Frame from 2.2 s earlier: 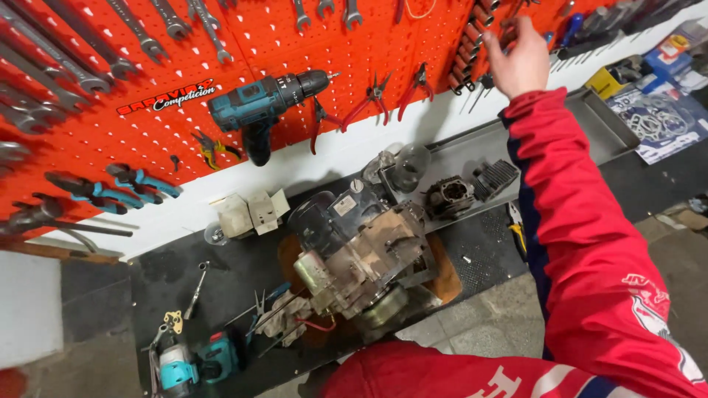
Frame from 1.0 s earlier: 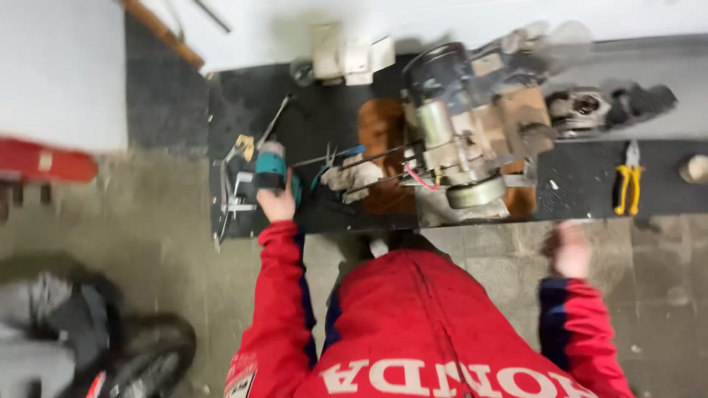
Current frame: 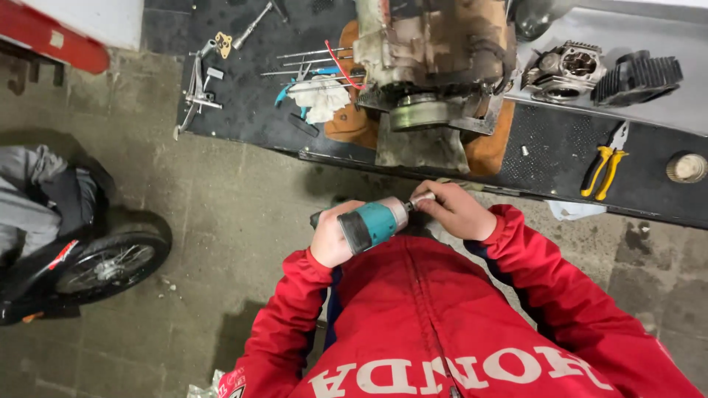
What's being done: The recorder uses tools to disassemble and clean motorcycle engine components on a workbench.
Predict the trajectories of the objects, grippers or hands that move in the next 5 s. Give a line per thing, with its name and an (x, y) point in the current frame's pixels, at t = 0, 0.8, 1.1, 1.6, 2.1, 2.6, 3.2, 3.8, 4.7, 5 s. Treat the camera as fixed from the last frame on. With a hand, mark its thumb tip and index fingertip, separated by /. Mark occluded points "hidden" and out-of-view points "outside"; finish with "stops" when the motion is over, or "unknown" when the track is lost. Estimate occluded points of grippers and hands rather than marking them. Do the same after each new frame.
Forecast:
teal cordless impact wrench: (365, 224) (411, 219) (451, 194) (442, 191) (442, 193) (436, 193) (429, 196) (430, 197) (427, 202) (426, 202)
chrome socket: (423, 199) (421, 175) (433, 145) (435, 144) (442, 145) (436, 140) stops
left hand: (371, 227)/(369, 210) (427, 218)/(421, 210) (441, 183)/(434, 177) (420, 187)/(417, 167) (425, 184)/(422, 169) (430, 180)/(420, 169) (427, 176)/(418, 173) stops
right hand: (418, 203)/(412, 199) (424, 169)/(421, 181) (437, 143)/(420, 154) (443, 136)/(422, 144) (449, 138)/(433, 142) (453, 140)/(473, 132) (449, 138)/(470, 127) stops

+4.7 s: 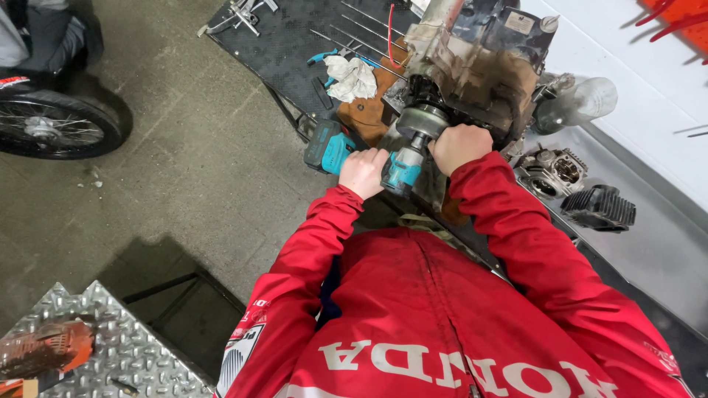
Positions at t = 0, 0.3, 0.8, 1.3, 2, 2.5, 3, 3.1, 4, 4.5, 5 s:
teal cordless impact wrench: (378, 165) (378, 163) (377, 163) (377, 162) (377, 163) (382, 173) (378, 177) (377, 178) (279, 189) (271, 183) (269, 180)
chrome socket: (418, 142) (418, 140) (418, 141) (419, 141) (419, 142) (419, 145) (410, 148) (410, 148) (312, 173) (308, 172) (306, 169)
left hand: (386, 169)/(381, 162) (386, 170)/(381, 161) (385, 169)/(380, 162) (386, 167)/(380, 161) (386, 167)/(380, 161) (390, 178)/(388, 158) (384, 182)/(384, 160) (384, 183)/(383, 161) (284, 197)/(287, 182) (273, 191)/(283, 176) (270, 190)/(279, 175)
right hand: (431, 144)/(452, 149) (429, 145)/(452, 150) (429, 144)/(452, 150) (430, 144)/(454, 150) (431, 146)/(456, 151) (433, 145)/(456, 152) (432, 156)/(454, 163) (426, 163)/(441, 162) (384, 131)/(381, 135) (381, 126)/(388, 122) (389, 118)/(382, 126)

